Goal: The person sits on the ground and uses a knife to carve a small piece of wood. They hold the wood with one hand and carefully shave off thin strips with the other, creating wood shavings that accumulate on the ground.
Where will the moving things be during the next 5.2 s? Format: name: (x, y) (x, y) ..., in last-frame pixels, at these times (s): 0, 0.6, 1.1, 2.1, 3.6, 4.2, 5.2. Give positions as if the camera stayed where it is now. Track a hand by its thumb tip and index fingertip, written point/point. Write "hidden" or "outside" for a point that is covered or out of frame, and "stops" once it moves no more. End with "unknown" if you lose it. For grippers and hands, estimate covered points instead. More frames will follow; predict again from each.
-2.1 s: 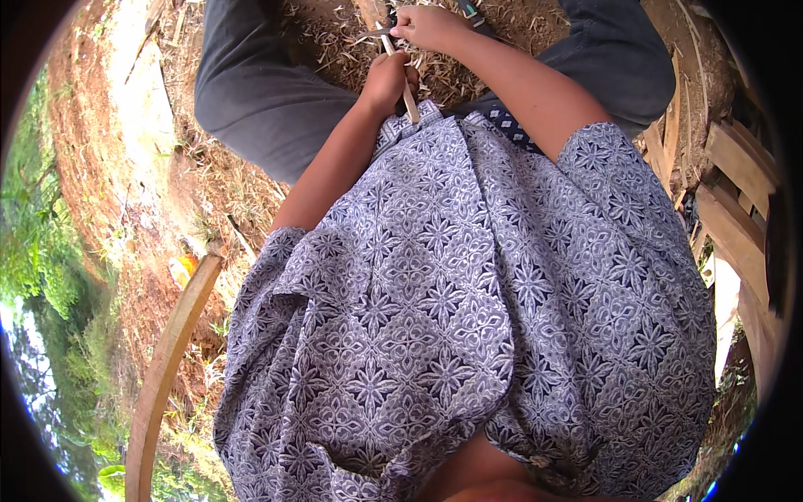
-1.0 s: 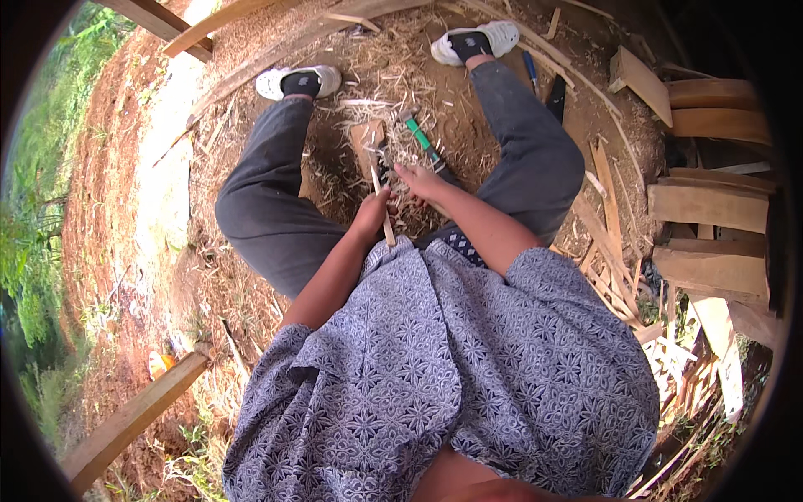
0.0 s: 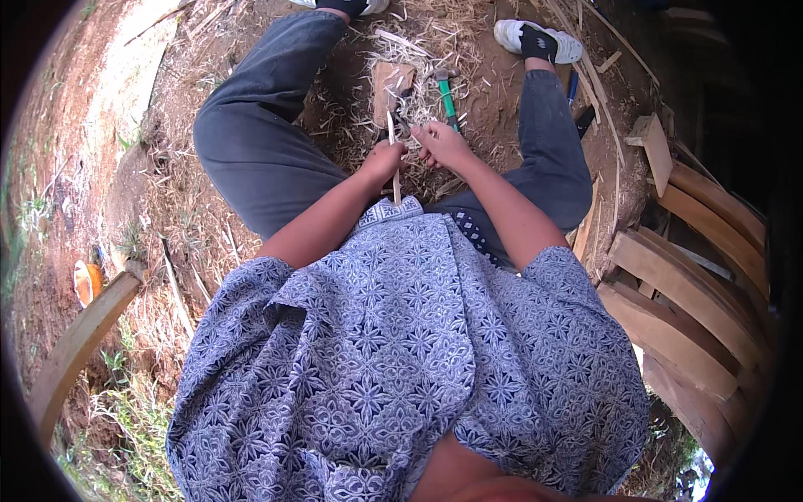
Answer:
carving knife with wooden handle: (422, 133) (407, 136) (407, 119) (401, 132) (396, 114) (409, 126) (407, 131)
right hand: (411, 129)/(420, 142) (402, 140)/(408, 137) (399, 121)/(407, 122) (394, 135)/(402, 135) (393, 117)/(397, 120) (405, 132)/(411, 137) (404, 135)/(409, 139)

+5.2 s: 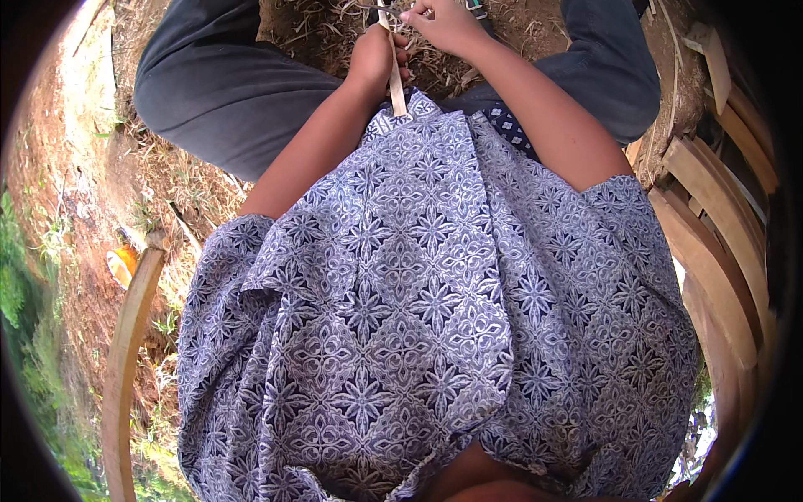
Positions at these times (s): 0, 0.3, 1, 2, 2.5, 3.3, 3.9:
carving knife with wooden handle: (409, 13) (403, 6) (410, 19) (397, 18) (385, 9) (421, 25) (388, 7)
right hand: (406, 17)/(414, 21) (400, 13)/(411, 13) (408, 22)/(418, 22) (397, 18)/(406, 21) (385, 11)/(392, 13) (400, 16)/(405, 20) (389, 7)/(394, 9)

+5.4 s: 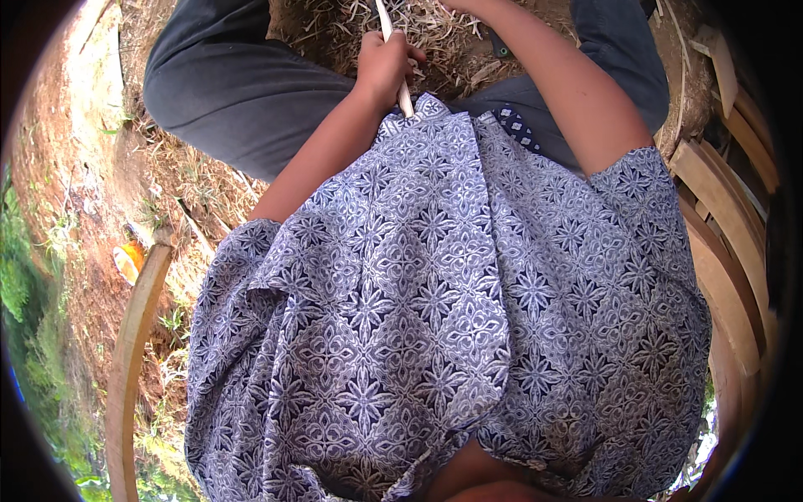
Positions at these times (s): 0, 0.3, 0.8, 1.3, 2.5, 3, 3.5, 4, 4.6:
left hand: (402, 30)/(401, 39) (400, 30)/(401, 43) (404, 34)/(403, 46) (402, 37)/(400, 47) (385, 31)/(397, 28) (395, 28)/(404, 31) stops
right hand: outside (402, 8)/(417, 4) (402, 3)/(417, 4) (390, 0)/(406, 2) outside (400, 1)/(414, 3) (405, 8)/(418, 9) outside/(414, 3) outside/(411, 3)

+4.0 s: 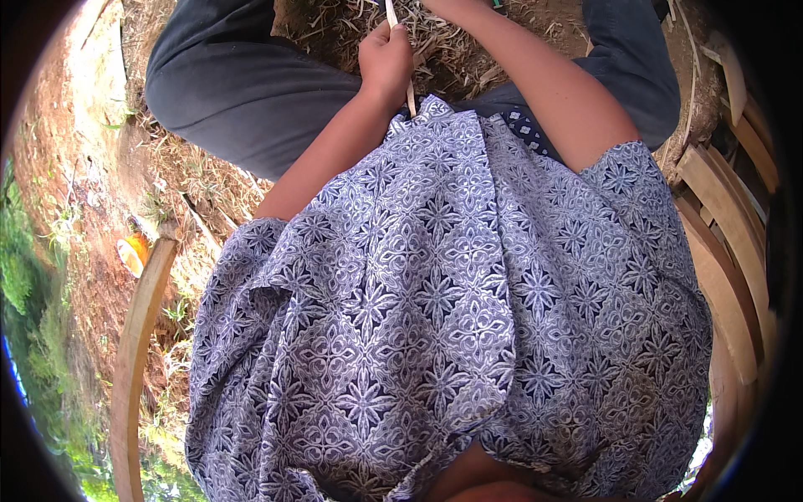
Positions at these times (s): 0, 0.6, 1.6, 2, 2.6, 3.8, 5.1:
left hand: (404, 26)/(414, 32) (404, 25)/(412, 35) (405, 27)/(411, 21) (409, 25)/(411, 14) (406, 24)/(412, 17) (408, 31)/(407, 16) (399, 23)/(412, 28)
right hand: outside outside outside outside/(415, 1) (408, 2)/(423, 6) (395, 1)/(410, 3) outside

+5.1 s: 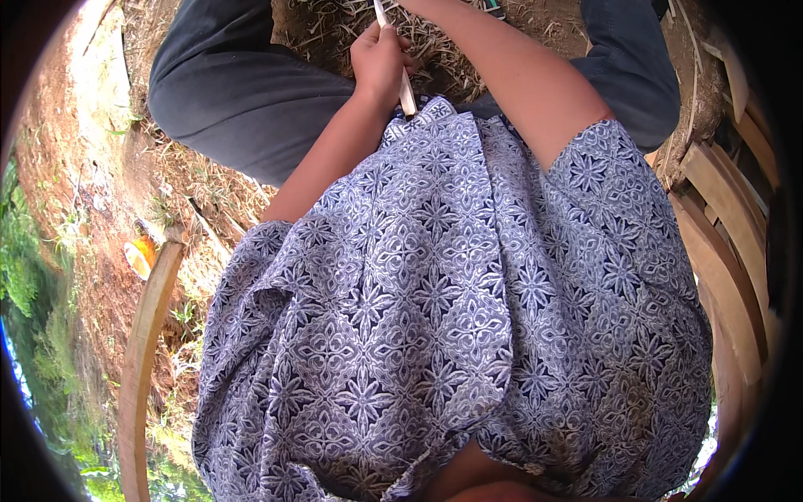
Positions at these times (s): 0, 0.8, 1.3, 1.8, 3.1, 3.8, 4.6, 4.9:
thin pale wooden stick: (394, 55) (389, 56) (388, 52) (391, 55) outside outside outside outside
carving knife with wooden handle: hidden hidden hidden hidden (467, 14) (450, 1) outside (426, 0)
left hand: (392, 24)/(405, 29) (385, 22)/(400, 29) (374, 19)/(392, 23) (379, 21)/(395, 29) outside outside (280, 16)/outside outside

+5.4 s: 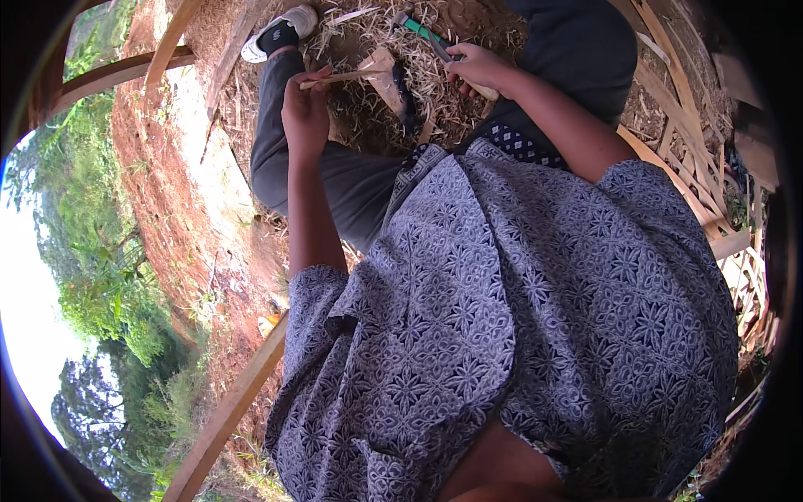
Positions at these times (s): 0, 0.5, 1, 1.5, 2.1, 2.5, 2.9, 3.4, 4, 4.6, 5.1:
thin pale wooden stick: (343, 78) (347, 73) (374, 112) (393, 96) (427, 102) (429, 109) (424, 101) (428, 101) (426, 96) (420, 99) (352, 81)
carving knife with wooden handle: (457, 65) (465, 78) (423, 101) (426, 86) (453, 88) (453, 92) (446, 68) (447, 71) (455, 83) (449, 85) (428, 89)
left hand: (319, 81)/(320, 76) (333, 76)/(324, 83) (373, 126)/(358, 135) (431, 128)/(428, 113) (493, 127)/(480, 128) (495, 130)/(482, 132) (494, 119)/(480, 123) (496, 116)/(483, 119) (507, 120)/(486, 127) (493, 115)/(478, 127) (330, 74)/(353, 93)
right hand: (445, 66)/(445, 50) (453, 85)/(438, 66) (425, 104)/(412, 95) (427, 88)/(428, 84) (449, 91)/(464, 81) (449, 96)/(467, 85) (441, 73)/(459, 67) (443, 74)/(460, 67) (449, 83)/(466, 71) (442, 88)/(458, 73) (427, 101)/(423, 86)

